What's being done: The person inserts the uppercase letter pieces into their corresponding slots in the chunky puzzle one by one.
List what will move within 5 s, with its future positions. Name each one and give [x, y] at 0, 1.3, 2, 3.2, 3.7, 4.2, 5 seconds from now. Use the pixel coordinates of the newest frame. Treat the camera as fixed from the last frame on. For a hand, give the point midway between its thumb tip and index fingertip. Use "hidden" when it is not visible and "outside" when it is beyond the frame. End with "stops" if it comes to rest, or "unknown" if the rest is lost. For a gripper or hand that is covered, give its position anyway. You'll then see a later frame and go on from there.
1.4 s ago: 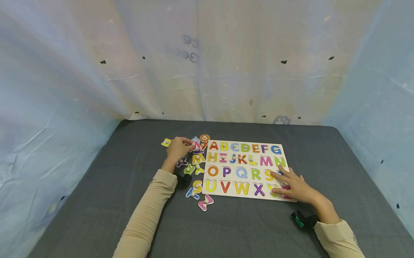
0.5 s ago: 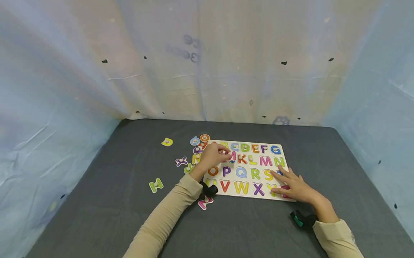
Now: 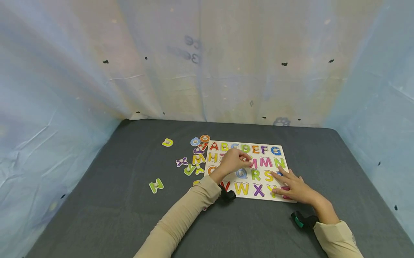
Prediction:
pink letter M piece: [252, 163] [268, 161] stops
left hand: [249, 163] [265, 160] [264, 161] [232, 164] [187, 168] [158, 183] [152, 188]

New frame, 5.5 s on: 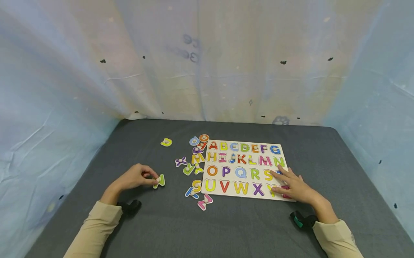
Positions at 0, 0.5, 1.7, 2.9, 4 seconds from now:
green letter N piece: [159, 181] [178, 166] [251, 158] [278, 160] [279, 161]
left hand: [155, 183] [174, 168] [247, 158] [276, 159] [277, 159]

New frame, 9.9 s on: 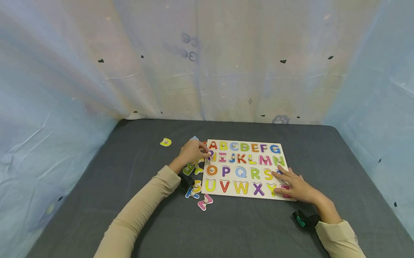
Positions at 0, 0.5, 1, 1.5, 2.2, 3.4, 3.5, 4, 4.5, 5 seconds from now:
purple letter P piece: [210, 155] [225, 169] stops
light blue letter Q piece: [194, 138] [194, 138] [194, 138] [194, 138] [193, 141] [187, 144] [187, 144] [188, 146] [188, 147] [198, 152]
left hand: [207, 155] [221, 167] [222, 170] [221, 169] [195, 144] [185, 143] [185, 143] [185, 145] [184, 147] [194, 153]

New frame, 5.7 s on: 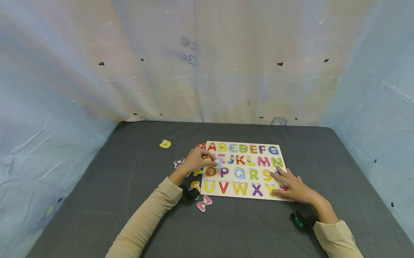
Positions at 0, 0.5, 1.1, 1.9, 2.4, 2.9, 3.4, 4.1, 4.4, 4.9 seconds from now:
light blue letter Q piece: [217, 163] [233, 170] [240, 173] stops
green letter R piece: [188, 171] [188, 171] [188, 171] [188, 171] [188, 171] [188, 170] [186, 172] [192, 169] [200, 166] [228, 168]
left hand: [214, 163] [230, 171] [238, 174] [218, 166] [191, 166] [184, 172] [181, 172] [186, 168] [198, 165] [226, 168]

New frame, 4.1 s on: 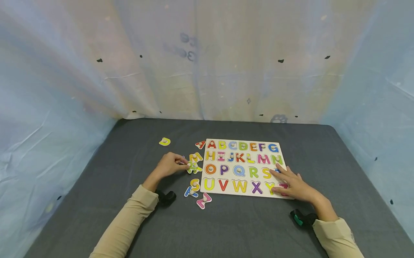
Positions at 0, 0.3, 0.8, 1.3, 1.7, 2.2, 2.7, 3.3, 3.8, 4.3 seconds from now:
green letter R piece: [191, 167] [200, 164] [228, 166] [247, 170] [253, 172] stops
left hand: [186, 166] [197, 163] [226, 166] [245, 169] [252, 171] [251, 172] [251, 171] [226, 162] [202, 167] [194, 184]

